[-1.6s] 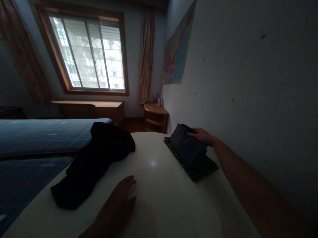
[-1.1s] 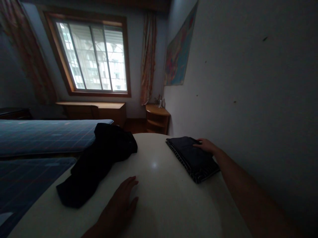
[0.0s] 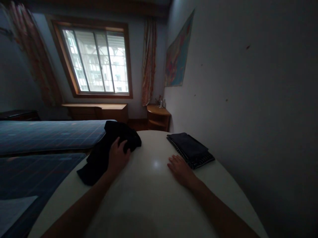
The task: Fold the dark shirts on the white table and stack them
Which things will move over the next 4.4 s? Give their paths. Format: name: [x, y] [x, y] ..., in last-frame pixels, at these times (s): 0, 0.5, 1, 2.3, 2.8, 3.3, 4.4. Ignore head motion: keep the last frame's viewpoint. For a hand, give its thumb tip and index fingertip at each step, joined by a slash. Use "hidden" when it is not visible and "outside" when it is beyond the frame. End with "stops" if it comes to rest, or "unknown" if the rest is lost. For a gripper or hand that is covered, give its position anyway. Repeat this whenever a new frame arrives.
black shirt with white neck label: [125, 136] [125, 137] [131, 138] [170, 182] [167, 185] stops
navy blue shirt: [96, 163] [96, 163] [96, 163] [106, 158] [112, 149] [112, 152] hidden
left hand: [128, 149]/[126, 142] [116, 141]/[115, 135] [123, 138]/[130, 131] [148, 154]/[147, 143] [127, 137]/[129, 125] [107, 143]/[110, 143] unknown
right hand: [169, 164]/[169, 159] [169, 167]/[169, 160] [169, 166]/[169, 159] [191, 152]/[187, 149] [184, 159]/[178, 157] [180, 164]/[175, 162] [172, 173]/[172, 170]

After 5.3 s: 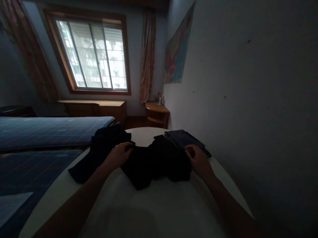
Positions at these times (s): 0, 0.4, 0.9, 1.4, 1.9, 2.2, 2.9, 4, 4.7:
black shirt with white neck label: [157, 163] [156, 162] [156, 156] [150, 164] [158, 148] [160, 154] [156, 164] [160, 183] [155, 181]
left hand: [132, 148]/[135, 147] [134, 165]/[135, 157] [130, 171]/[135, 169] [134, 164]/[138, 158] [142, 131]/[140, 131] [144, 141]/[142, 136] [146, 160]/[145, 157] [145, 167]/[149, 155] [141, 153]/[139, 149]
right hand: [188, 149]/[185, 149] [152, 192]/[146, 172] [155, 167]/[154, 166] [169, 150]/[168, 154] [176, 125]/[175, 131] [176, 129]/[175, 135] [162, 171]/[164, 158] [161, 160]/[159, 156] [170, 138]/[168, 133]

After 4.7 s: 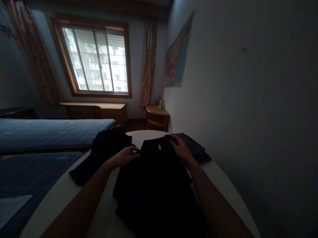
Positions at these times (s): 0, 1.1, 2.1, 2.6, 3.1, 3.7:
black shirt with white neck label: [155, 185] [154, 187] [155, 186] [155, 174] stops
left hand: [141, 156]/[139, 152] [136, 163]/[138, 148] [131, 146]/[138, 143] [123, 139]/[120, 127] [137, 165]/[140, 159] [136, 150]/[138, 149]
right hand: [169, 141]/[167, 137] [173, 155]/[171, 149] [181, 172]/[177, 164] [205, 138]/[202, 134] [187, 150]/[186, 148] [174, 175]/[173, 165]

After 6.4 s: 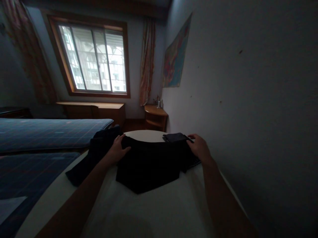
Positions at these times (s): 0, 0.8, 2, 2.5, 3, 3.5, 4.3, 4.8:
black shirt with white neck label: [151, 163] [151, 161] [152, 166] [153, 165] [154, 166] [153, 166] [152, 178] [154, 188]
left hand: [129, 147]/[125, 134] [119, 148]/[122, 145] [124, 171]/[122, 171] [126, 186]/[129, 187] [126, 185]/[129, 184] [124, 189]/[128, 191] [115, 211]/[126, 212] [138, 209]/[147, 199]
right hand: [188, 140]/[187, 137] [196, 145]/[192, 142] [196, 159]/[193, 154] [175, 180]/[172, 177] [174, 176]/[171, 177] [175, 187]/[172, 187] [176, 210]/[168, 206] outside

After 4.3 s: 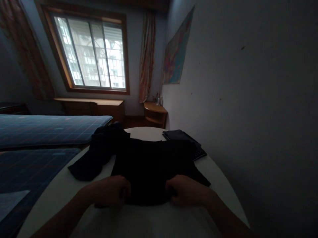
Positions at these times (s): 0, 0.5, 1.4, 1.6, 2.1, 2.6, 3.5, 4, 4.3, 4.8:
black shirt with white neck label: [152, 172] [155, 181] [150, 184] [150, 185] [151, 186] [154, 188] [154, 188] [154, 187] [154, 185] [154, 181]
left hand: [118, 201]/[128, 202] [139, 199]/[147, 190] [137, 178]/[146, 167] [133, 180]/[140, 170] [129, 196]/[134, 194] [126, 165]/[128, 153] [114, 154]/[115, 147] [103, 153]/[104, 149] [128, 153]/[130, 151] [135, 147]/[138, 148]
right hand: [176, 201]/[167, 197] outside [168, 200]/[160, 193] [172, 190]/[162, 182] [184, 220]/[173, 222] [192, 157]/[195, 153] [199, 152]/[201, 153] [201, 157]/[199, 156] [177, 146]/[178, 146] [172, 142]/[172, 141]

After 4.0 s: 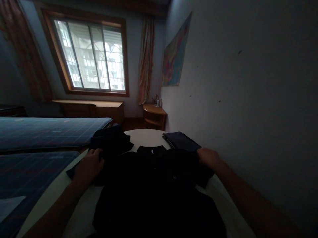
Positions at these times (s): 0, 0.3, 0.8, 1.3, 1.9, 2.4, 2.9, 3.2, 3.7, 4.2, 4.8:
black shirt with white neck label: [154, 192] [154, 189] [154, 185] [157, 173] [160, 179] [160, 182] [160, 185] [160, 185] [152, 185] [151, 186] [153, 187]
left hand: [102, 157]/[103, 153] [127, 157]/[129, 155] [134, 150]/[138, 151] [142, 137]/[145, 131] [149, 158]/[148, 150] unknown
right hand: [201, 160]/[199, 158] [177, 149]/[178, 149] [172, 145]/[172, 144] [174, 130]/[174, 129] [191, 142]/[192, 142] unknown

